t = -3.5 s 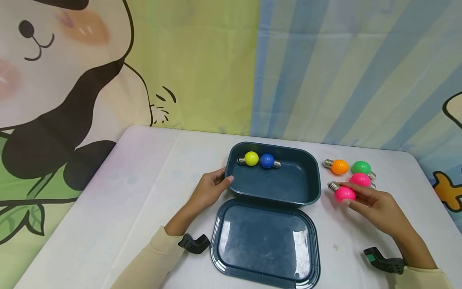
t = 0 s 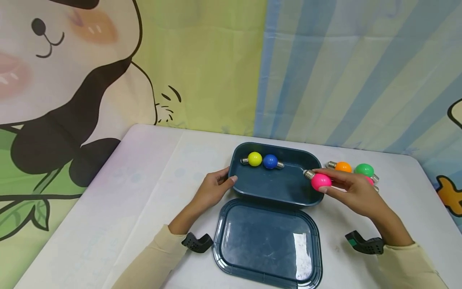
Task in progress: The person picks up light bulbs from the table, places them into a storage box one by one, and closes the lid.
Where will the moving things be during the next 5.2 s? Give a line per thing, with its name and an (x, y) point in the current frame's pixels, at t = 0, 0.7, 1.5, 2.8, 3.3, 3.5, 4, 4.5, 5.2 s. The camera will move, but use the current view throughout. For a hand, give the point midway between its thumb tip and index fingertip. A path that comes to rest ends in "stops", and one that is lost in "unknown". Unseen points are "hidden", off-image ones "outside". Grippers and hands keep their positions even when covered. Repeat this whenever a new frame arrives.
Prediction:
pink light bulb: (319, 181) (312, 176) (306, 171) (297, 164) (295, 162) (293, 161) stops
right hand: (318, 181) (310, 176) (303, 171) (293, 165) (292, 163) (291, 162) (289, 161) stops

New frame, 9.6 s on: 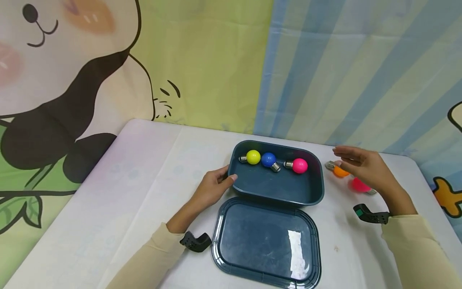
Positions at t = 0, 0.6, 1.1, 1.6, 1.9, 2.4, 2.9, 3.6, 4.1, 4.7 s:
orange light bulb: (339, 170) (339, 170) (339, 170) (340, 167) (339, 166) (340, 162) (339, 160) (338, 154) (329, 151) (319, 151)
right hand: (335, 157) (346, 156) (345, 161) (337, 165) (336, 167) (339, 163) (338, 160) (336, 154) (328, 151) (317, 150)

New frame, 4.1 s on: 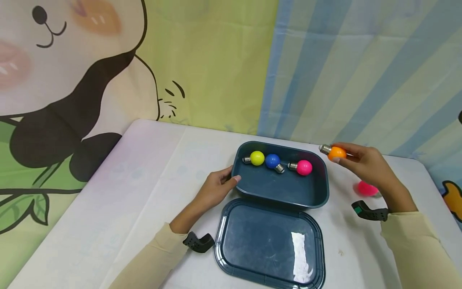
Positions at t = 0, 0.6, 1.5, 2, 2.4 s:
orange light bulb: (335, 153) (325, 153) (305, 152) (294, 153) (287, 156)
right hand: (333, 153) (322, 152) (302, 152) (291, 153) (284, 157)

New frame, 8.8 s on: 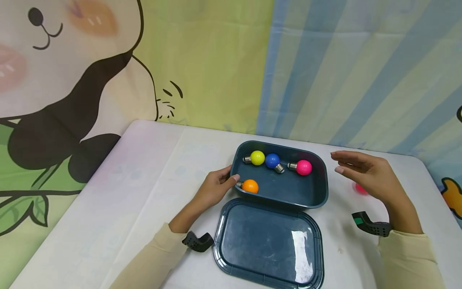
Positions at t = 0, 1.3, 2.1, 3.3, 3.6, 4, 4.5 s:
pink light bulb: (361, 189) (361, 189) (361, 189) (368, 182) stops
right hand: (335, 163) (366, 167) (379, 171) (366, 182) stops

